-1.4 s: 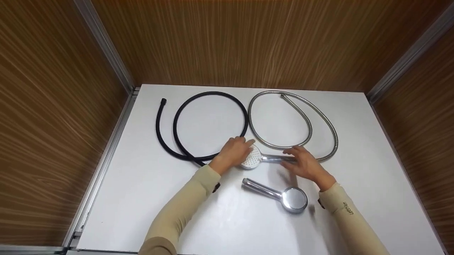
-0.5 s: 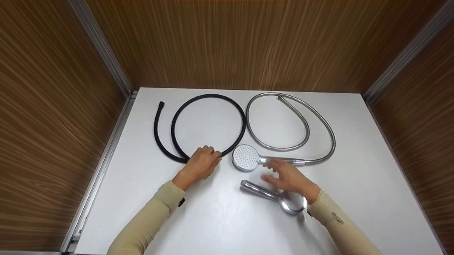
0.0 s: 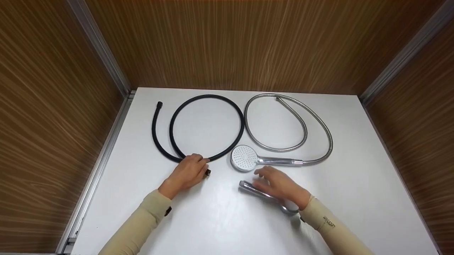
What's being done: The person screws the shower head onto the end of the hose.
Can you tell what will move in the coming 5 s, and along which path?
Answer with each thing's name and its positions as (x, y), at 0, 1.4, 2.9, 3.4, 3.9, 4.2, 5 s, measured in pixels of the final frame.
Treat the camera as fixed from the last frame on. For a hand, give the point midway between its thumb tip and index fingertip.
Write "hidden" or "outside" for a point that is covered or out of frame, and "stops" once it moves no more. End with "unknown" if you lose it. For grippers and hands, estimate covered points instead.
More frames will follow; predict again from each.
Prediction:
chrome shower head: (277, 199) (276, 194) (276, 176) stops
left hand: (212, 162) (214, 169) (238, 166) stops
right hand: (258, 177) (251, 183) (249, 169) stops

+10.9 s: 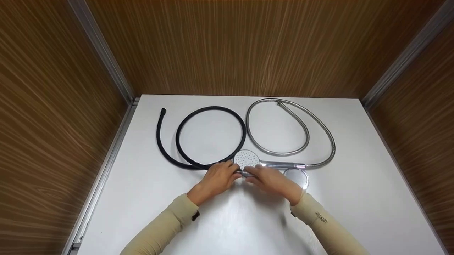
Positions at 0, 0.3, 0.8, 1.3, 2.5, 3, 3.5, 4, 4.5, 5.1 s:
chrome shower head: (279, 177) (279, 177) (279, 177) (279, 177) (280, 178) (280, 179) (279, 178) (279, 180) (279, 181) (275, 186)

